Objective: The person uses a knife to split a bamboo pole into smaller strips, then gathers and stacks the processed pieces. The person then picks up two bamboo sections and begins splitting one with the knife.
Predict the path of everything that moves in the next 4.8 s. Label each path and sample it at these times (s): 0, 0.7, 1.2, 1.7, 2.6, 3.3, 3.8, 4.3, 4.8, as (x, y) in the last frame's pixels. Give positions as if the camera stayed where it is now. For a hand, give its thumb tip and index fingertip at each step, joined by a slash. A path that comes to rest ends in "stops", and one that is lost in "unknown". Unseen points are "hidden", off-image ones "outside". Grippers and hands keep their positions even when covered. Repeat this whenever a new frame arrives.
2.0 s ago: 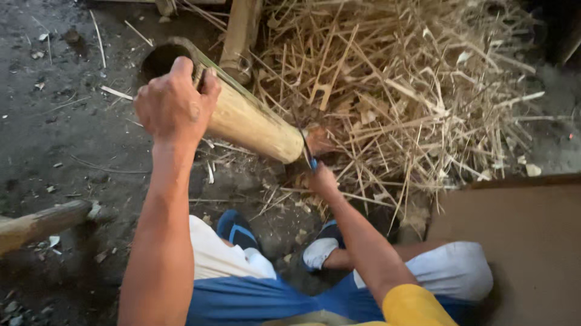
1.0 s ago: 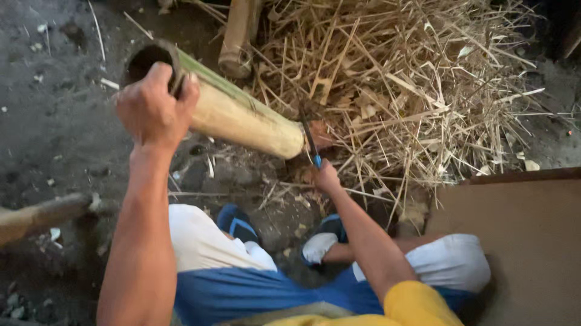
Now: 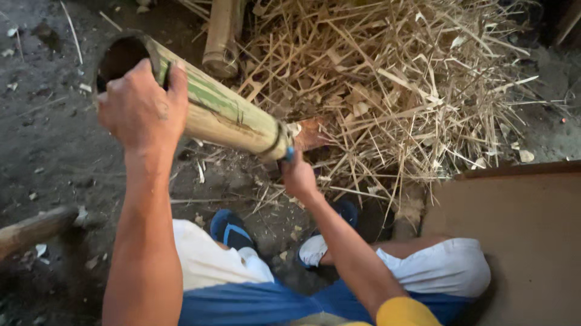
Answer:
hollow bamboo section: (202, 103) (197, 101) (205, 106) (205, 100) (206, 98) (211, 114) (209, 104) (207, 97) (216, 105)
blue-handled knife: (286, 141) (299, 108) (295, 126) (276, 128) (269, 125) (304, 147) (271, 137) (268, 132) (302, 154)
left hand: (179, 66)/(155, 75) (174, 59)/(147, 76) (187, 60)/(162, 76) (190, 70)/(167, 77) (183, 79)/(162, 90) (189, 98)/(161, 117) (191, 67)/(165, 77) (184, 70)/(166, 78) (198, 73)/(176, 76)
right hand: (287, 165)/(295, 157) (292, 157)/(300, 153) (295, 160)/(304, 155) (287, 163)/(293, 153) (283, 158)/(290, 149) (303, 170)/(309, 170) (279, 163)/(288, 151) (285, 163)/(291, 151) (303, 177)/(311, 170)

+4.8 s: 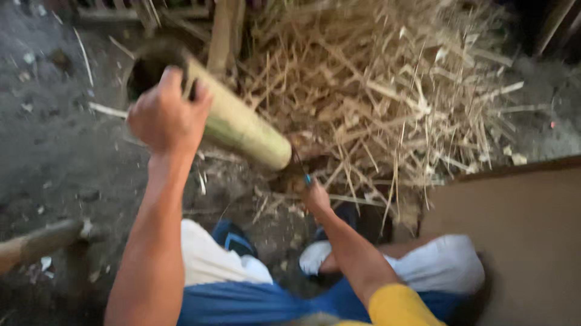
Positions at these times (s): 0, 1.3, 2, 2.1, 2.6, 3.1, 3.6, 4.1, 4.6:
hollow bamboo section: (216, 110) (207, 105) (212, 101) (213, 98) (206, 106) (208, 105) (209, 110) (218, 102) (219, 105)
blue-handled knife: (300, 161) (276, 140) (294, 139) (279, 130) (295, 147) (286, 145) (286, 143) (284, 142) (305, 144)
left hand: (200, 83)/(180, 86) (190, 85)/(171, 96) (198, 81)/(180, 93) (205, 79)/(184, 89) (186, 111)/(163, 96) (188, 72)/(168, 83) (190, 85)/(174, 96) (208, 75)/(191, 81) (208, 106)/(188, 110)
right hand: (301, 183)/(310, 177) (282, 160)/(290, 152) (299, 160)/(303, 151) (293, 164)/(298, 150) (297, 169)/(305, 165) (289, 164)/(296, 153) (290, 166)/(298, 145) (288, 165)/(296, 146) (305, 177)/(316, 170)

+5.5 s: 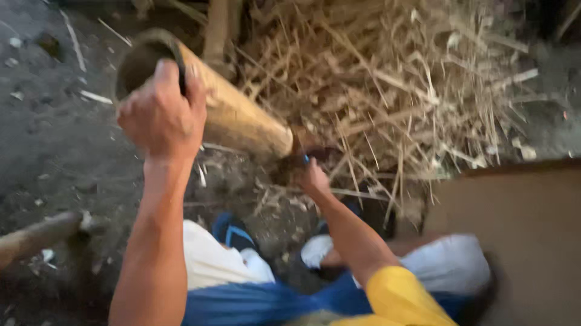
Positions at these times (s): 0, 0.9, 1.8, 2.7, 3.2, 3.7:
hollow bamboo section: (212, 101) (217, 109) (208, 112) (210, 124) (211, 115) (218, 111)
blue-handled knife: (304, 150) (300, 152) (297, 154) (264, 138) (295, 150) (308, 153)
left hand: (191, 73)/(177, 89) (202, 81)/(192, 103) (174, 103)/(154, 121) (204, 118)/(179, 125) (204, 99)/(179, 111) (220, 93)/(195, 99)
right hand: (300, 174)/(307, 161) (299, 174)/(307, 163) (301, 181)/(309, 166) (276, 172)/(283, 156) (296, 172)/(304, 156) (309, 177)/(313, 172)

